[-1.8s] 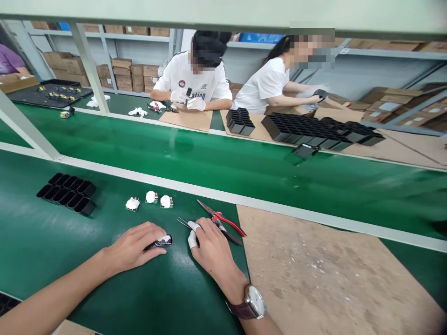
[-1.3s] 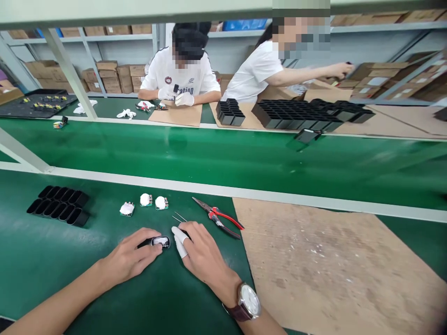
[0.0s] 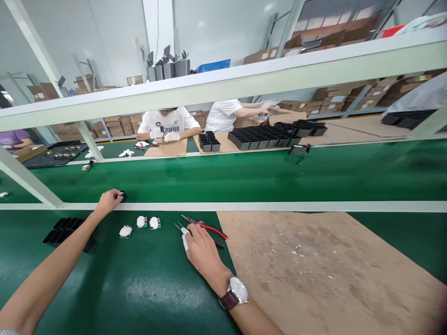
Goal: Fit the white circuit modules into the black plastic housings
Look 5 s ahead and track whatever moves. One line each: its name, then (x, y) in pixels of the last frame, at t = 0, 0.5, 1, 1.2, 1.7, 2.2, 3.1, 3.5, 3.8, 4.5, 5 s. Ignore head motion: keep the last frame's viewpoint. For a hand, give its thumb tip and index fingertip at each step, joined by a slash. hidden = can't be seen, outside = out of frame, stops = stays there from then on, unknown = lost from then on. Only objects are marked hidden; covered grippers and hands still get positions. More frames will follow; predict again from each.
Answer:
black housing with white module fitted: (122, 196) (109, 199) stops
black plastic housing: (88, 244) (85, 243) (102, 242) (125, 246) (148, 250) (146, 258) (147, 259) (149, 260) (150, 263) (151, 257) (153, 256)
white circuit module: (154, 222) (154, 222) (157, 232) (157, 246) (163, 251) (162, 246) (151, 254) (150, 255) (151, 257) (149, 252) (149, 251)
metal tweezers: (182, 227) (182, 227) (182, 227) (182, 227) (182, 227) (182, 227) (182, 227) (182, 227) (182, 227) (182, 227) (151, 244)
left hand: (126, 193)/(122, 195) (87, 238)/(85, 230) (99, 249)/(99, 254) (116, 256)/(116, 258) (150, 261)/(150, 244) (150, 264)/(152, 235) (151, 262)/(152, 244) (149, 262)/(154, 245) (151, 264)/(155, 247) (149, 262)/(156, 244) (151, 262)/(152, 236)
right hand: (192, 237)/(185, 237) (176, 242)/(169, 234) (159, 236)/(158, 226) (161, 252)/(156, 236) (166, 261)/(163, 238) (170, 250)/(161, 240) (163, 261)/(150, 243) (160, 262)/(151, 242) (160, 262)/(151, 243) (168, 247)/(163, 234) (173, 254)/(165, 256)

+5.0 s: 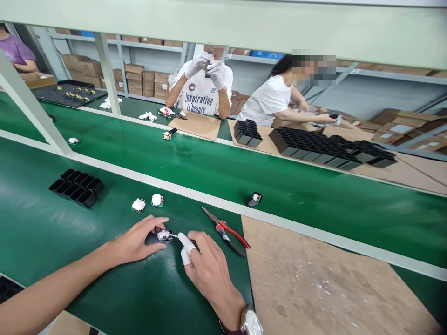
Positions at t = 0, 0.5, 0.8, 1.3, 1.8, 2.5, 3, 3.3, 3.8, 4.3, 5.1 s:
black plastic housing: (163, 236) (161, 237) (161, 239) (168, 238) (178, 238) (198, 248) (212, 261) (206, 257) (196, 255) (206, 262) (184, 250)
white circuit module: (164, 234) (160, 235) (159, 237) (169, 236) hidden hidden hidden hidden hidden hidden (191, 252)
metal tweezers: (178, 236) (184, 240) (184, 241) (185, 226) (206, 232) stops
left hand: (162, 244)/(169, 220) (164, 246)/(171, 220) (165, 248)/(169, 236) (161, 246)/(168, 241) (164, 232)/(164, 232) (164, 224)/(162, 225) (168, 229)/(169, 227) (174, 249)/(173, 232) (174, 253)/(173, 236) (174, 246)/(173, 238) (163, 248)/(170, 249)
right hand: (192, 246)/(182, 245) (187, 247)/(180, 254) (188, 248)/(182, 258) (198, 238)/(187, 229) (188, 240)/(178, 228) (200, 237)/(189, 226) (171, 252)/(180, 222) (170, 250)/(180, 223) (168, 252)/(176, 226) (168, 252)/(178, 225) (187, 240)/(184, 225)

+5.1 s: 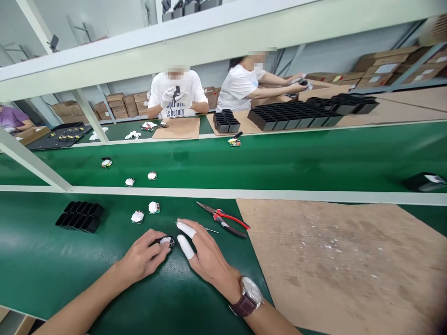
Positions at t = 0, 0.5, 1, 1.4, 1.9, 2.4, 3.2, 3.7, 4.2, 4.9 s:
black plastic housing: (166, 242) (159, 231) (169, 229) (136, 174) (163, 176) stops
white circuit module: (166, 240) hidden hidden hidden hidden hidden (217, 176) stops
white circuit module: (152, 175) (152, 175) (152, 175) (152, 175) (152, 175) (188, 194) (169, 215) (167, 240) (169, 232) (163, 237)
black plastic housing: hidden hidden hidden hidden hidden hidden (63, 227) (151, 237) (162, 237) (158, 244)
left hand: (166, 252)/(172, 251) (153, 222)/(152, 226) (159, 220)/(157, 219) (134, 175)/(134, 172) (189, 181)/(184, 168) (188, 199)/(192, 185) (92, 231)/(89, 227) (154, 250)/(156, 245) (163, 252)/(164, 221) (168, 257)/(165, 234)
right hand: (184, 238)/(177, 224) (200, 230)/(188, 218) (201, 228)/(191, 219) (196, 228)/(186, 223) (191, 233)/(182, 226) (191, 229)/(188, 226) (177, 222)/(169, 215) (176, 241)/(173, 232) (184, 240)/(177, 227) (180, 249)/(174, 234)

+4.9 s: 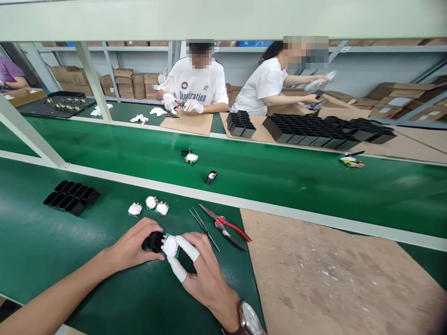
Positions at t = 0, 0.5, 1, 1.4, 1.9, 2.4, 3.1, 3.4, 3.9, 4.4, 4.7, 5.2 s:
metal tweezers: (205, 229) (205, 229) (205, 229) (205, 229) (196, 217) (175, 238) (173, 245) (174, 244) (175, 242) (181, 244) (183, 232) (181, 230)
white circuit module: (170, 246) (166, 252) (166, 255) (161, 248) (159, 244) (155, 240) (148, 244) (148, 244) (153, 242) (162, 240) (167, 241) (169, 244)
black plastic housing: (154, 242) (156, 245) (157, 248) (157, 248) (158, 245) (156, 244) (151, 247) (151, 247) (155, 245) (159, 243) (166, 243) (168, 245)
left hand: (163, 256)/(163, 232) (163, 250)/(165, 232) (164, 254)/(168, 236) (167, 258)/(169, 236) (162, 252)/(167, 236) (164, 253)/(167, 239) (165, 256)/(169, 239) (165, 255)/(169, 239) (163, 255)/(166, 234) (162, 251)/(163, 235) (161, 251)/(168, 243) (161, 250)/(170, 242)
right hand: (178, 252)/(177, 237) (175, 256)/(171, 255) (172, 259)/(168, 248) (163, 258)/(163, 256) (198, 232)/(193, 222) (191, 244)/(182, 241) (185, 251)/(178, 263) (184, 253)/(180, 266) (193, 250)/(186, 258) (192, 254)/(186, 264) (200, 241)/(190, 243) (194, 241)/(183, 232)

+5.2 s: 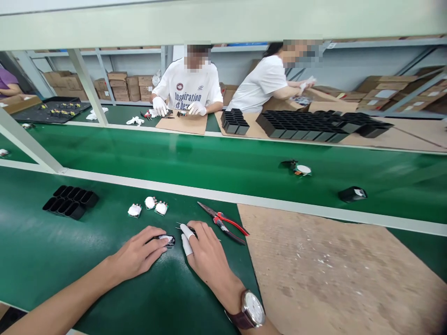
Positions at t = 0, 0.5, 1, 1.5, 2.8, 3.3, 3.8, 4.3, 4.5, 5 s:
metal tweezers: (180, 227) (203, 226) stops
white circuit module: (168, 239) (173, 214) (178, 192) (182, 173) stops
white circuit module: (161, 207) (161, 207) (161, 207) (161, 207) (169, 234) (174, 234) (172, 236) (168, 241) stops
black plastic housing: (167, 241) (166, 231) (166, 178) (182, 175) stops
black plastic housing: hidden hidden hidden hidden (150, 234) (152, 231) (158, 239) stops
left hand: (162, 248)/(170, 240) (151, 218)/(152, 217) (152, 176)/(148, 172) (111, 169)/(106, 160) (162, 244)/(157, 232) (157, 242)/(158, 215) (160, 252)/(164, 231) (161, 244)/(165, 226) stops
right hand: (194, 238)/(182, 229) (185, 243)/(176, 239) (205, 225)/(195, 217) (198, 228)/(189, 220) (182, 241)/(171, 227) (182, 240)/(177, 224) (181, 243)/(175, 228) (178, 248)/(171, 232) (177, 248)/(169, 231) (177, 248)/(167, 231)

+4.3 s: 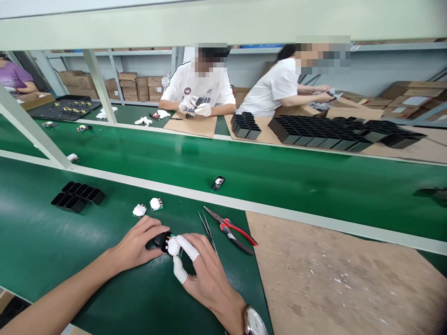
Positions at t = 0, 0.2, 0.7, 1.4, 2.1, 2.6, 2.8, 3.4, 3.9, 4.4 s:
black plastic housing: (161, 241) (161, 241) (163, 243) (163, 243) (164, 245) (163, 246) (164, 246) (166, 249) (167, 245) (157, 240)
white circuit module: (73, 157) (73, 157) (73, 157) (73, 157) (73, 157) (73, 157) (73, 157) (131, 169) (142, 198) (142, 198)
left hand: (165, 247)/(170, 229) (164, 246)/(171, 230) (165, 248)/(172, 232) (166, 247)/(172, 232) (166, 247)/(173, 235) (171, 259)/(172, 238) (164, 275)/(173, 238) (138, 168)/(135, 161) (159, 237)/(161, 208) (162, 250)/(168, 228)

